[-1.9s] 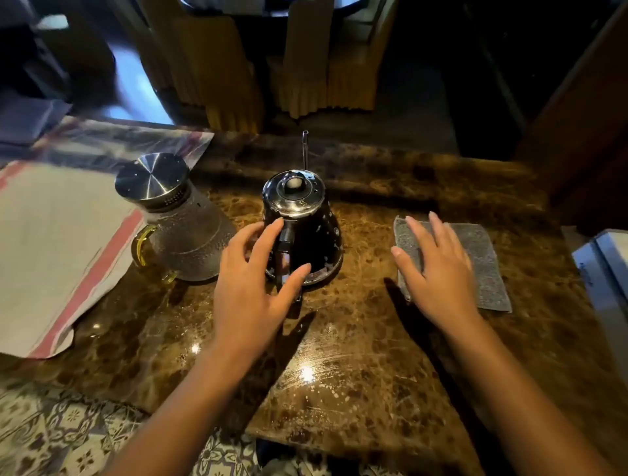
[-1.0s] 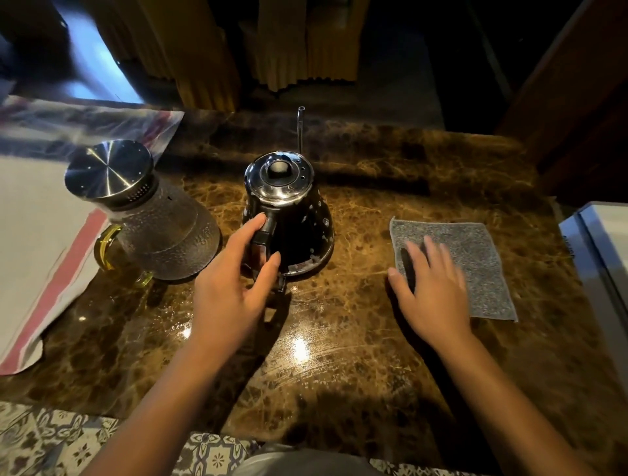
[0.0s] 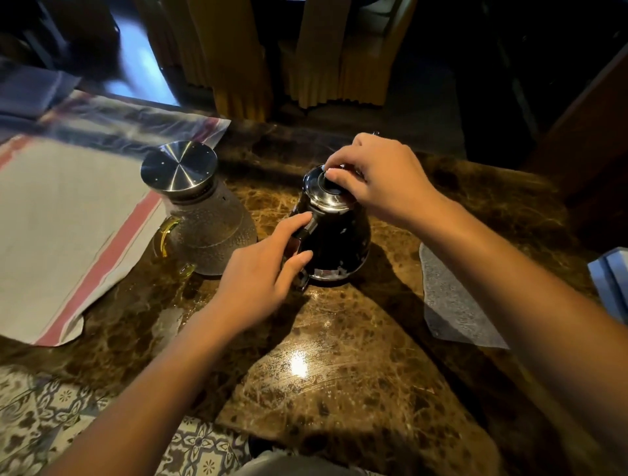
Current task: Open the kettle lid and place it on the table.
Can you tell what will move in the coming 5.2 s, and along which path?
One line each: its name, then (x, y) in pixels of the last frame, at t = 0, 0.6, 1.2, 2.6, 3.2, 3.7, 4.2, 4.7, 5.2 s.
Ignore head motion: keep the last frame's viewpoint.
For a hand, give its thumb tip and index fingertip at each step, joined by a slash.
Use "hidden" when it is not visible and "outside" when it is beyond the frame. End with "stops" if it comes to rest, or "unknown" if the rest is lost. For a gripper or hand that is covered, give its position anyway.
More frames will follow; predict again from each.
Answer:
black gooseneck kettle: (332, 234) (333, 233) (325, 238) (327, 236) (314, 238) stops
small chrome lid with black knob: (332, 187) (339, 175) (391, 247) (400, 386) stops
textured glass pitcher with amber handle: (209, 226) (209, 226) (209, 226) (209, 226) (209, 226) (209, 226) (203, 229) (198, 222) (202, 215)
flat round brushed steel lid: (180, 167) (180, 167) (180, 167) (180, 167) (180, 167) (180, 167) (174, 169) (171, 155) (244, 209)
left hand: (304, 250)/(301, 209) (304, 250)/(303, 208) (319, 269)/(304, 226) (320, 270)/(304, 226) (196, 257)/(170, 221) (163, 242)/(148, 205) (168, 243)/(166, 217) (160, 238)/(158, 212) (159, 236)/(164, 212)
right hand: (328, 167)/(324, 162) (352, 148)/(346, 157) (408, 227)/(399, 232) (399, 381)/(396, 372) (368, 257)/(363, 230) (172, 192)/(177, 133) (144, 187)/(167, 149) (144, 177)/(165, 129) (228, 236)/(257, 172)

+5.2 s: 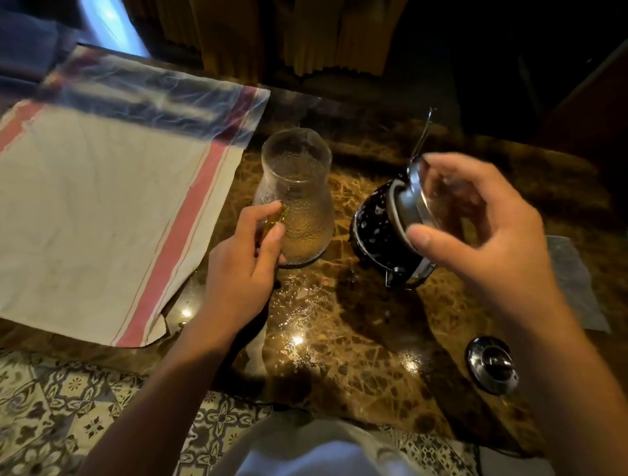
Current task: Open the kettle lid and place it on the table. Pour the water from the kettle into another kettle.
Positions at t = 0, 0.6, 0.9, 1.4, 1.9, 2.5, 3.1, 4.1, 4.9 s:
black gooseneck kettle: (394, 234) (394, 234) (394, 234) (394, 234) (408, 214) (396, 238) (396, 234) (393, 240) (395, 240)
textured glass pitcher with amber handle: (296, 201) (296, 201) (296, 202) (306, 205) (296, 201) (293, 198) (285, 208) (319, 207) (308, 192)
flat round brushed steel lid: (430, 204) (446, 349) (439, 360) (454, 365) stops
left hand: (273, 227)/(274, 201) (269, 227)/(267, 206) (268, 232)/(267, 212) (276, 226)/(275, 202) (273, 230)/(272, 203) (275, 231)/(286, 243) (252, 196)/(255, 228) (351, 155)/(309, 179) (387, 129)/(325, 144)
right hand: (414, 234)/(432, 161) (410, 377)/(430, 314) (409, 390)/(420, 329) (477, 296)/(468, 261) (433, 226)/(404, 254) (432, 254)/(404, 298) stops

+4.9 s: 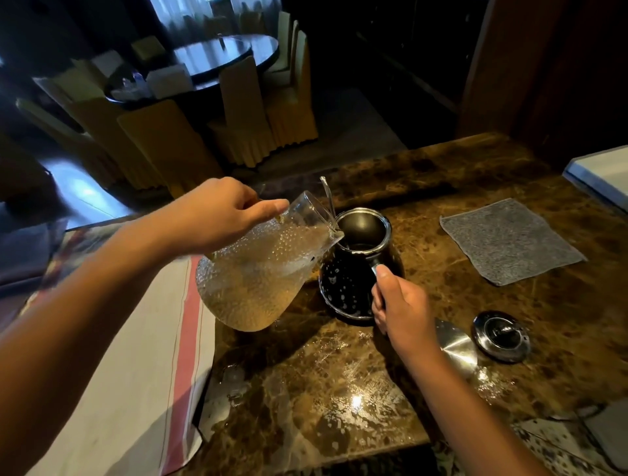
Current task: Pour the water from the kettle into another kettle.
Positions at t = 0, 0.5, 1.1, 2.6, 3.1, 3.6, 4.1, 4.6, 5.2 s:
textured glass pitcher with amber handle: (267, 265) (263, 263) (260, 256) (259, 251) (260, 249) (261, 246) (262, 241) (262, 238) (265, 235)
left hand: (289, 202)/(260, 227) (296, 212)/(253, 228) (305, 206)/(258, 214) (307, 202)/(260, 207) (312, 199)/(260, 203) (315, 195)/(261, 198) (317, 196)/(266, 193) (321, 194)/(266, 187) (327, 195)/(274, 188)

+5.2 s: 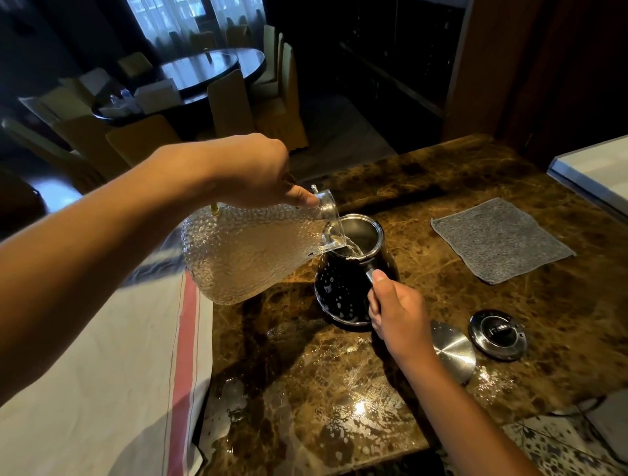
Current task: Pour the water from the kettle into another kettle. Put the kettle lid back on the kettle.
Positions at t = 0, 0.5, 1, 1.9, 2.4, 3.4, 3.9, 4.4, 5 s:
textured glass pitcher with amber handle: (258, 246) (256, 255) (261, 260) (223, 286) (232, 292) (228, 300) (230, 299) (230, 299) (231, 305)
flat round brushed steel lid: (449, 350) (449, 350) (449, 350) (449, 350) (449, 350) (449, 350) (432, 354) (429, 332) (181, 268)
left hand: (318, 204)/(265, 199) (306, 210)/(254, 213) (280, 207)/(240, 227) (169, 281)/(193, 311) (182, 301)/(209, 328) (190, 327)/(220, 351) (195, 331)/(221, 354) (196, 330)/(222, 351) (194, 332)/(220, 340)
right hand: (374, 272)/(378, 317) (374, 272)/(377, 316) (373, 273)/(375, 315) (371, 271)/(372, 313) (374, 271)/(372, 313) (386, 274)/(373, 300) (403, 368)/(423, 334) (404, 343)/(427, 299) (175, 281)/(178, 236)

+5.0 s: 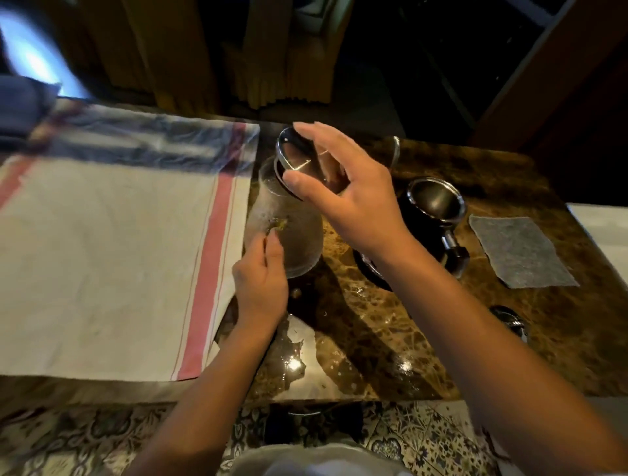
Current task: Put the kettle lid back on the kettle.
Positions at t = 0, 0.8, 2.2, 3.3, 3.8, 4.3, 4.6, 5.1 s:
small chrome lid with black knob: (509, 323) (509, 323) (509, 323) (507, 340) (527, 341) (529, 316) (528, 235) (446, 195)
flat round brushed steel lid: (308, 161) (285, 164) stops
left hand: (271, 234)/(282, 252) (278, 233)/(286, 258) (284, 253)/(276, 249) (475, 279)/(460, 242) (469, 251)/(465, 274) (433, 241)/(430, 281) (421, 240)/(416, 280) (422, 244)/(420, 283)
right hand: (291, 173)/(301, 128) (269, 168)/(269, 145) (415, 195)/(407, 153) (509, 339)/(507, 332) (529, 334)/(529, 334) (526, 300)/(542, 316) (541, 215)/(528, 231) (456, 172)/(453, 184)

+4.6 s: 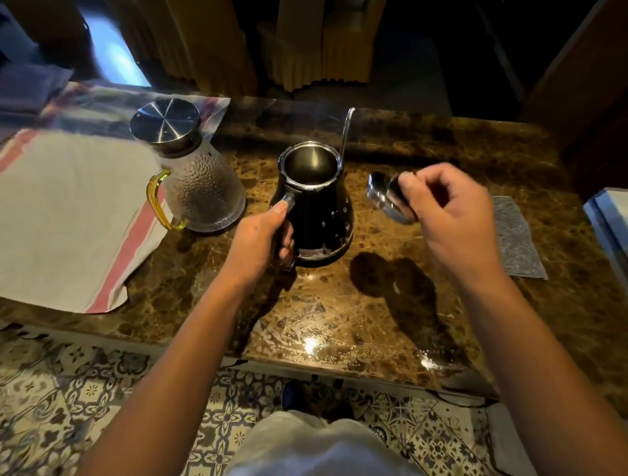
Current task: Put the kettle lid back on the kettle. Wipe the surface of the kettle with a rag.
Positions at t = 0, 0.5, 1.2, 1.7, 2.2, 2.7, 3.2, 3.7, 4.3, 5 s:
black gooseneck kettle: (313, 208) (305, 206) (304, 206) (303, 205) (307, 207) (325, 209) (334, 210) (340, 209) (340, 209) (318, 210)
small chrome lid with black knob: (391, 197) (310, 152) (304, 163) (306, 165) (306, 166) (313, 167) (329, 164) stops
gray square rag: (505, 237) (505, 237) (505, 237) (505, 237) (505, 237) (505, 237) (505, 237) (484, 234) (422, 198) (352, 189)
left hand: (284, 201)/(288, 243) (282, 204)/(289, 246) (284, 207)/(288, 247) (284, 204)/(288, 246) (283, 204)/(292, 242) (307, 212)/(306, 234) (350, 158)/(332, 130) (360, 172)/(341, 141) (352, 169)/(346, 150) (333, 160)/(336, 145)
right hand: (407, 175)/(403, 194) (322, 128)/(328, 143) (305, 142)/(298, 138) (305, 148)/(301, 139) (305, 152)/(295, 133) (320, 163)/(307, 134) (443, 195)/(447, 174) (439, 231)/(450, 211) (457, 180)/(437, 176) (353, 184)/(366, 168)

